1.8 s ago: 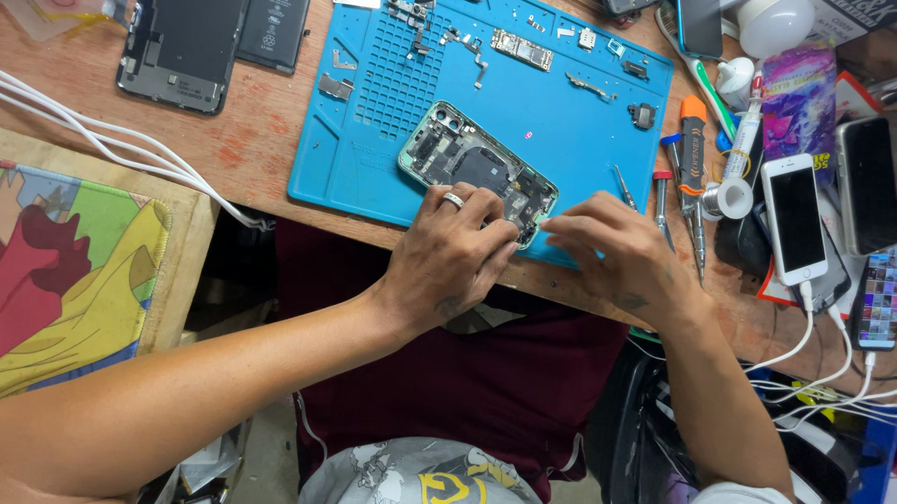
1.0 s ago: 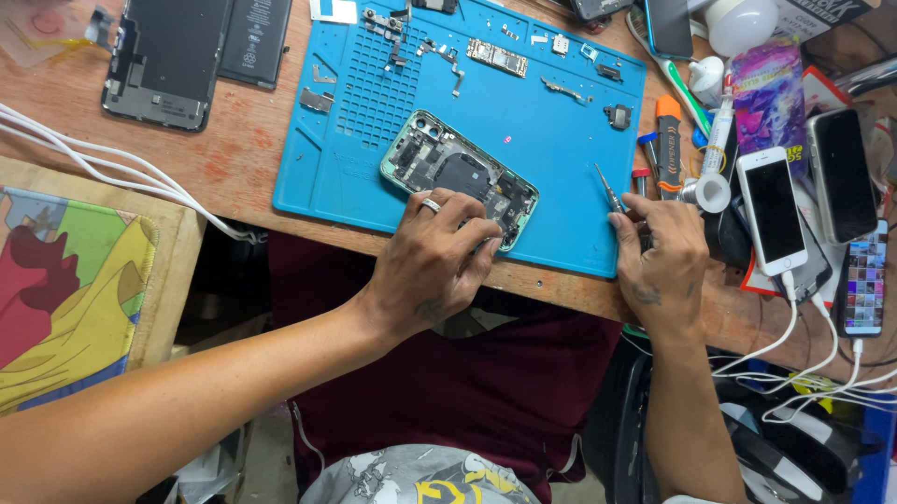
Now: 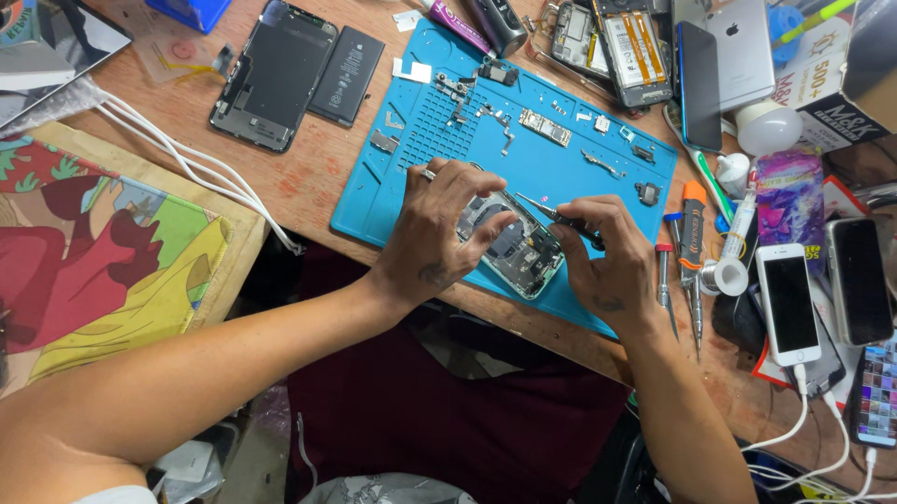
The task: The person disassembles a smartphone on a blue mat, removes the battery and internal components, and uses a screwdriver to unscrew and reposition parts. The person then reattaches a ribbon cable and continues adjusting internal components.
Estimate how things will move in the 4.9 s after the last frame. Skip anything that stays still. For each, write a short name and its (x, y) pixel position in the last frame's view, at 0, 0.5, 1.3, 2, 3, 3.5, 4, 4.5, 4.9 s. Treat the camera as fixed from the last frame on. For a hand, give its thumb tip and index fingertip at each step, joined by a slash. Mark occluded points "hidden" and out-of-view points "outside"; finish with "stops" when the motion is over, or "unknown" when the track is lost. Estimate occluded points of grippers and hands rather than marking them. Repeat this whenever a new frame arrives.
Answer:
silver screwdriver with black cap: (563, 220) (560, 222) (558, 224) (584, 231) (586, 232) (630, 233) (627, 282) (611, 285) (605, 285)
left hand: (514, 225)/(499, 188) (513, 219)/(498, 200) (508, 213)/(502, 206) (507, 217)/(504, 213) (518, 234)/(513, 223) (518, 254)/(514, 239) (526, 300)/(523, 279) stops
right hand: (553, 228)/(570, 209) (545, 231)/(562, 212) (550, 237)/(557, 214) (579, 245)/(601, 230) (595, 247)/(614, 225) (632, 248)/(669, 219) (616, 285)/(659, 243) (593, 286)/(623, 253) (588, 288)/(617, 257)

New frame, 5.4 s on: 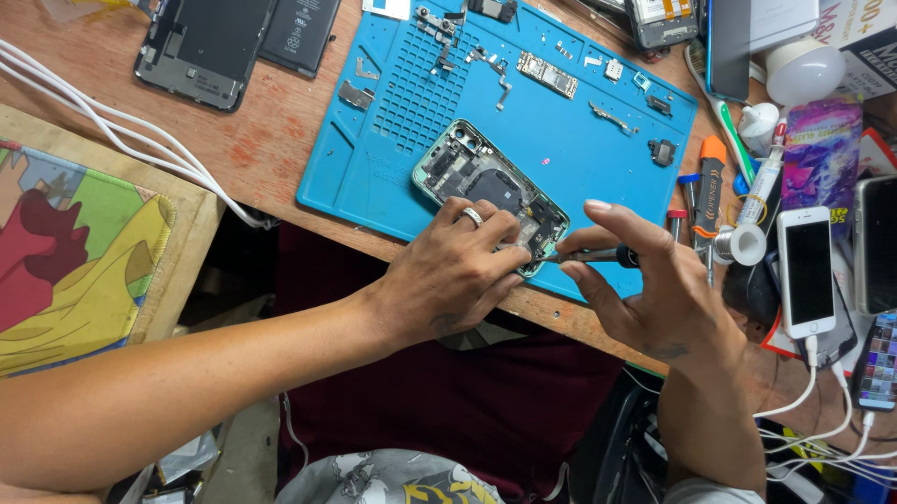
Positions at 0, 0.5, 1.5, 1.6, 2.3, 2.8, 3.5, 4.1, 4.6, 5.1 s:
silver screwdriver with black cap: (589, 256) (580, 261) (581, 264) (582, 264) (653, 232) (648, 219) (659, 270) (668, 265) stops
left hand: (519, 283)/(519, 254) (517, 282)/(519, 254) (516, 281)/(516, 254) (517, 280)/(516, 253) (526, 282)/(517, 257) (525, 267)/(514, 258) (528, 281)/(530, 256) outside (511, 314)/(528, 301) (502, 264)/(498, 252)
right hand: (567, 268)/(598, 205) (557, 276)/(579, 219) (548, 262)/(587, 239) (550, 265)/(587, 239) (640, 218)/(702, 171) (624, 222)/(681, 147) (647, 258)/(669, 212) (557, 263)/(552, 243) (536, 280)/(534, 264) (532, 274)/(534, 255)

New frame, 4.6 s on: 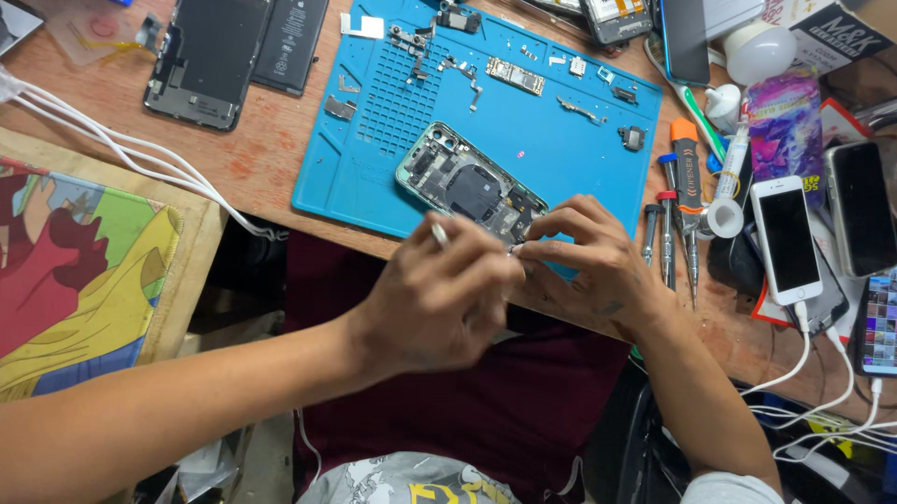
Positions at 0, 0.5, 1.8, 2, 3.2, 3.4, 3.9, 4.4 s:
left hand: (498, 291)/(511, 275) (492, 254)/(488, 243) (495, 251)/(484, 244) (492, 251)/(486, 242) stops

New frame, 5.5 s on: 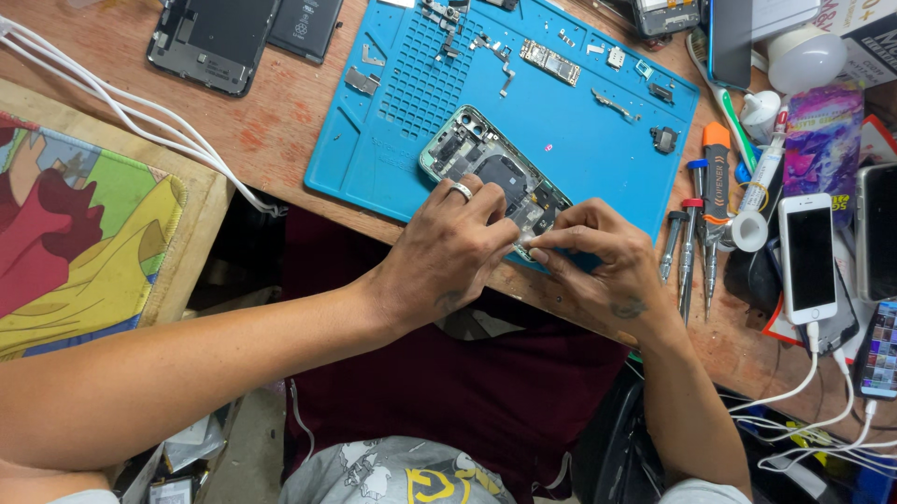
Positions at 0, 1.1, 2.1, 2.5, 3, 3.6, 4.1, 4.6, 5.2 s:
open green smartphone housing: (496, 183) (493, 186) (511, 197) (528, 208) (525, 180) (526, 179) (524, 171) stops
left hand: (506, 245)/(498, 244) (500, 233)/(500, 239) (505, 263)/(506, 251) (513, 258)/(503, 249) (463, 220)/(492, 195) (482, 259)/(489, 234) (473, 307)/(483, 236) (484, 312)/(494, 238) (479, 317)/(488, 238)
right hand: (537, 259)/(533, 238) (549, 281)/(529, 248) (522, 281)/(588, 211) (516, 283)/(596, 223) (483, 277)/(570, 220) (661, 272)/(712, 255) (656, 265)/(690, 255) stops

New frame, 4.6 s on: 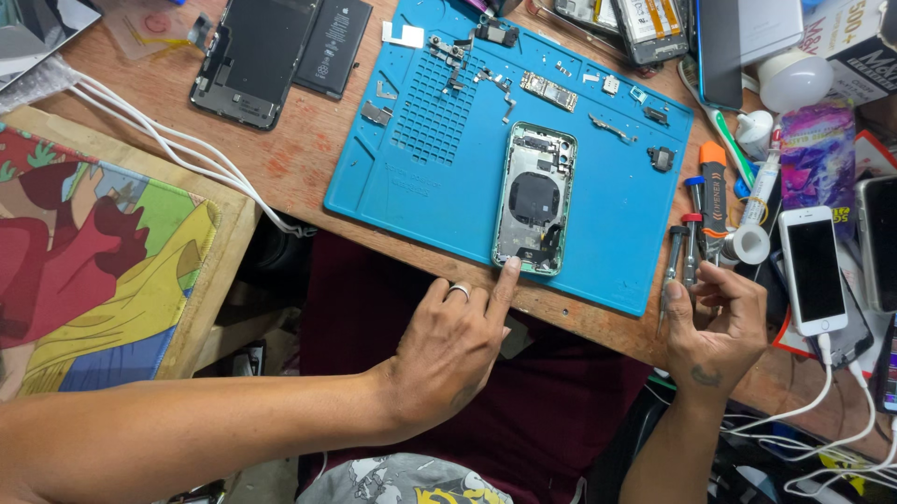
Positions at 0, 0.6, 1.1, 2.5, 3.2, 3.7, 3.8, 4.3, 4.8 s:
left hand: (501, 331)/(509, 261) (497, 336)/(503, 261) (498, 350)/(503, 276) (475, 346)/(497, 274) (481, 338)/(499, 270) (487, 333)/(507, 264) (486, 336)/(508, 267) (482, 339)/(505, 265) (479, 347)/(505, 277)
right hand: (670, 280)/(698, 273) (669, 279)/(696, 271) (535, 271)/(546, 253) (509, 261)/(516, 248) (520, 265)/(528, 244) (536, 282)/(546, 241) (538, 280)/(547, 244) (546, 294)/(548, 267) (542, 287)/(548, 259)

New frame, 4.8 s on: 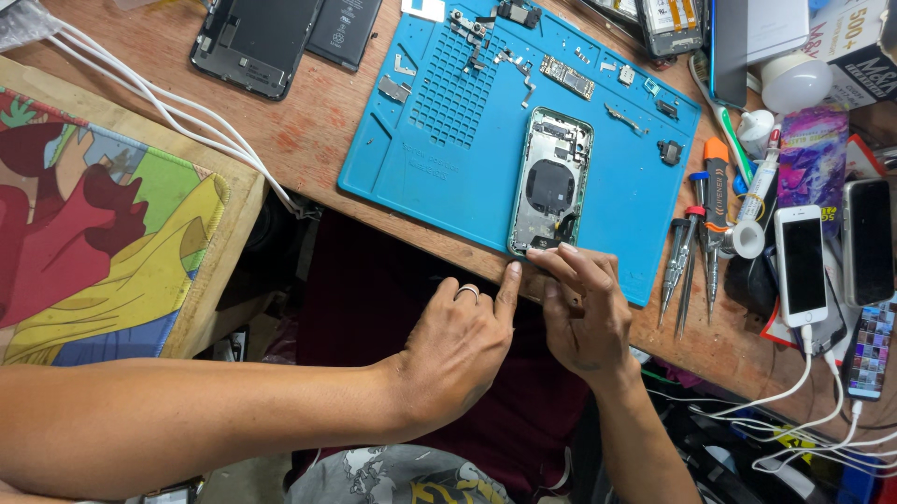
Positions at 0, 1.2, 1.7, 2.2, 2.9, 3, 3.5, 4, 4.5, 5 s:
left hand: (481, 334)/(512, 264) (488, 323)/(514, 247) (487, 323)/(512, 246) (489, 332)/(518, 248) (484, 332)/(517, 243) (484, 332)/(516, 243) (487, 328)/(512, 245) (486, 326)/(512, 242) (486, 324)/(514, 242) (487, 313)/(512, 237)
right hand: (551, 276)/(564, 248) (527, 285)/(549, 247) (527, 281)/(554, 247) (528, 275)/(556, 243) (528, 277)/(556, 244) (527, 276)/(555, 245) (528, 272)/(553, 242) (526, 272)/(553, 244) (527, 272)/(557, 240) (537, 269)/(569, 237)

